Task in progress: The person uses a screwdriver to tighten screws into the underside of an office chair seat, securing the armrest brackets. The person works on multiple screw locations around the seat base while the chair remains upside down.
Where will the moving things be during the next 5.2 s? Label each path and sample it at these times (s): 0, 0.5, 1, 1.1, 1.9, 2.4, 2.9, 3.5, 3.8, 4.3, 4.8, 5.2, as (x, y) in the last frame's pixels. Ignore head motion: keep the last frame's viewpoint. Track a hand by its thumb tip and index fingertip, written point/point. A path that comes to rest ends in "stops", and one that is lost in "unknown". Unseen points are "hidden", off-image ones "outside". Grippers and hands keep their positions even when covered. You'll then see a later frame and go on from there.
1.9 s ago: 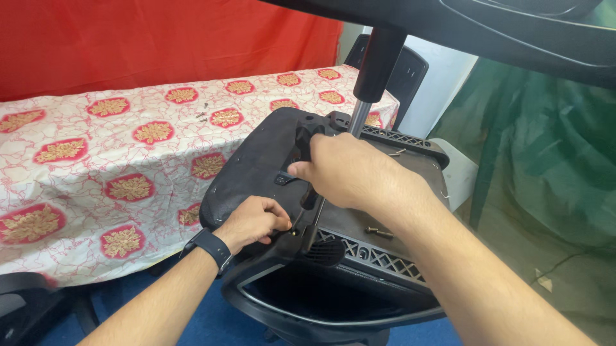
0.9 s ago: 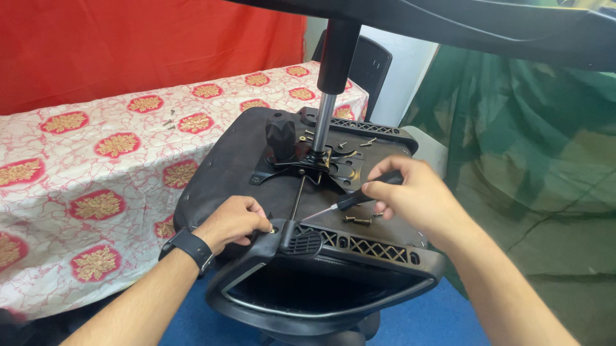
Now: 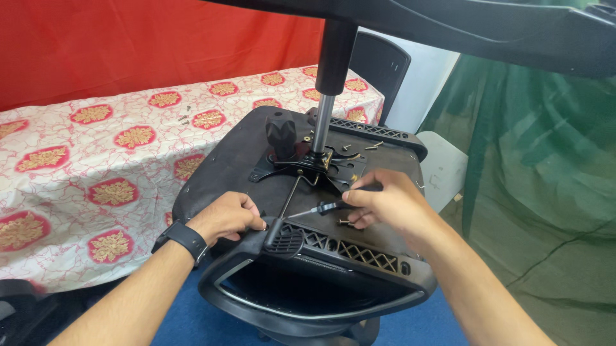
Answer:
black-handled screwdriver: (337, 204) (324, 165) (283, 190) (281, 191) (260, 191) (263, 191) (268, 192) (266, 195) (266, 198) (265, 198) (252, 194) (240, 195)
left hand: (263, 226)/(255, 221) (261, 227)/(258, 220) (259, 226)/(261, 220) (259, 225)/(261, 220) (261, 217)/(271, 207) (265, 215)/(266, 207) (265, 217)/(268, 212) (266, 218)/(270, 211) (272, 223)/(263, 214) (260, 228)/(271, 218) (257, 233)/(264, 223) (255, 234)/(261, 224)
right hand: (348, 193)/(352, 192) (336, 156)/(349, 145) (283, 182)/(293, 162) (279, 182)/(287, 161) (252, 180)/(251, 152) (241, 165)/(267, 152) (249, 166)/(279, 144) (252, 168)/(265, 151) (247, 170)/(277, 145) (249, 174)/(265, 150) (259, 193)/(240, 186) (234, 208)/(221, 179)

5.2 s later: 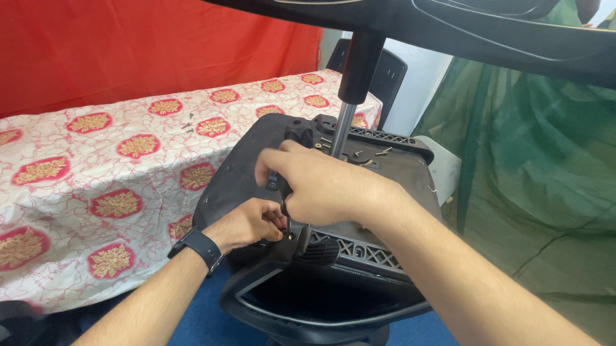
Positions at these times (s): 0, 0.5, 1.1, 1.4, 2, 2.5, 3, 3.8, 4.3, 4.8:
black-handled screwdriver: (286, 199) (302, 197) (299, 202) (313, 197) (312, 198) (317, 201) (309, 195) stops
right hand: (282, 212)/(264, 184) (296, 181)/(312, 146) (290, 189)/(301, 160) (314, 197)/(294, 186) (307, 180)/(327, 159) (312, 184)/(335, 169) (312, 197)/(296, 179) (302, 200)/(282, 179) (294, 193)/(294, 148) (299, 177)/(326, 163)

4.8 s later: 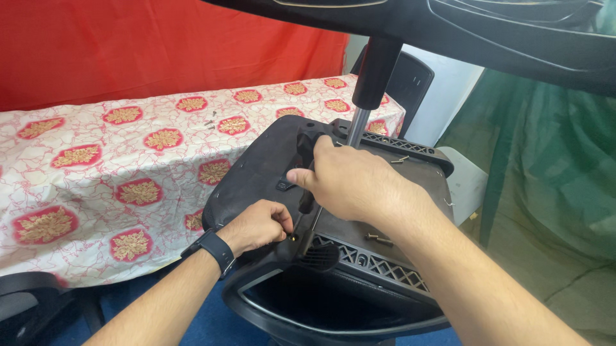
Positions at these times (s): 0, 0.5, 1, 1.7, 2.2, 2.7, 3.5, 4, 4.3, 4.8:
right hand: (302, 178)/(332, 166) (307, 180)/(325, 167) (306, 198)/(292, 183) (299, 181)/(322, 165) (309, 188)/(316, 172) (299, 195)/(289, 179) (298, 174)/(313, 151) (307, 174)/(333, 157) (296, 208)/(277, 180) (297, 193)/(306, 145)

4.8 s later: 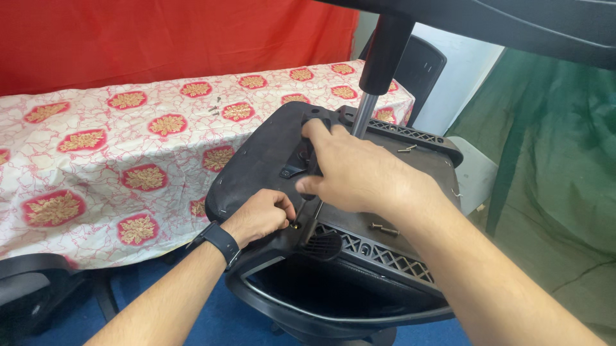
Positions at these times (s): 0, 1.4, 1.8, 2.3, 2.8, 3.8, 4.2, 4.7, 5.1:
black-handled screwdriver: (309, 191) (311, 190) (308, 194) (310, 191) (312, 189) (317, 187) (389, 191) (376, 210) (362, 208)
black plastic armrest with lattice bracket: (343, 275) (343, 275) (343, 275) (343, 275) (343, 275) (343, 275) (343, 275) (358, 273) (357, 274)
left hand: (285, 222)/(292, 220) (283, 224)/(291, 220) (284, 223)/(292, 220) (284, 224)/(291, 221) (284, 223)/(291, 220) (284, 223)/(291, 221) (287, 224)/(284, 226) (317, 231)/(296, 234) (319, 234)/(295, 239)
right hand: (301, 184)/(312, 134) (307, 162)/(333, 157) (303, 183)/(315, 169) (304, 181)/(305, 161) (311, 188)/(306, 169) (312, 168)/(322, 152) (413, 173)/(423, 169) (394, 200)/(401, 198) (376, 198)/(387, 193)

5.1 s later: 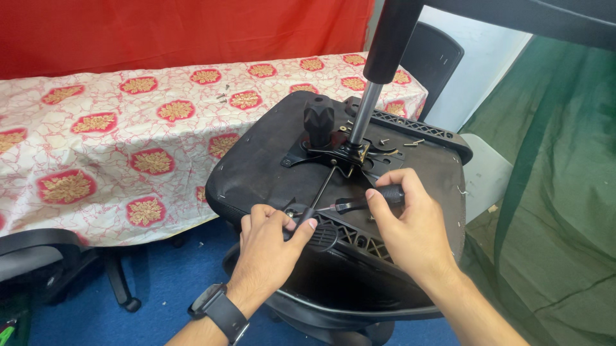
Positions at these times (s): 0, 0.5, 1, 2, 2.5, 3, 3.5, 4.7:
black-handled screwdriver: (356, 203) (364, 197) (383, 181) (383, 196) (376, 197) (350, 211) (387, 179) (312, 173)
black plastic armrest with lattice bracket: (342, 269) (340, 270) (351, 272) (348, 272) (348, 271) (349, 271) (354, 271) (336, 273)
left hand: (313, 227)/(289, 231) (314, 226)/(292, 217) (317, 224)/(289, 217) (290, 229)/(283, 204) (293, 252)/(286, 205) (292, 250)/(280, 210) (295, 247)/(282, 207) (301, 247)/(269, 235)
right hand: (370, 193)/(383, 188) (382, 185)/(391, 180) (412, 164)/(423, 162) (401, 181)/(410, 179) (395, 192)/(409, 189) (371, 231)/(383, 214) (409, 169)/(423, 156) (313, 145)/(327, 129)

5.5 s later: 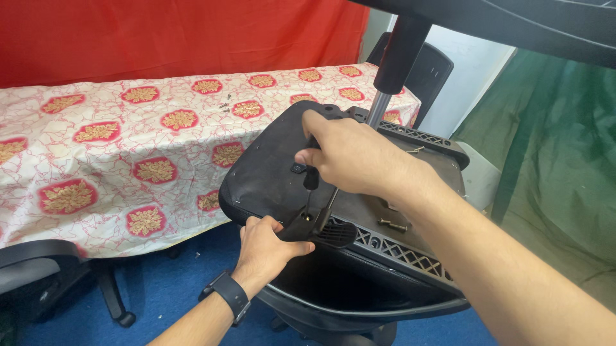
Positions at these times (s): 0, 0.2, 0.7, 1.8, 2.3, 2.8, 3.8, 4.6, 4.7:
right hand: (304, 157)/(321, 145) (322, 169)/(306, 161) (322, 174)/(292, 151) (305, 149)/(338, 131) (311, 151)/(345, 133) (305, 148)/(330, 135) (313, 152)/(331, 143) (309, 149)/(342, 132) (314, 151)/(338, 146)

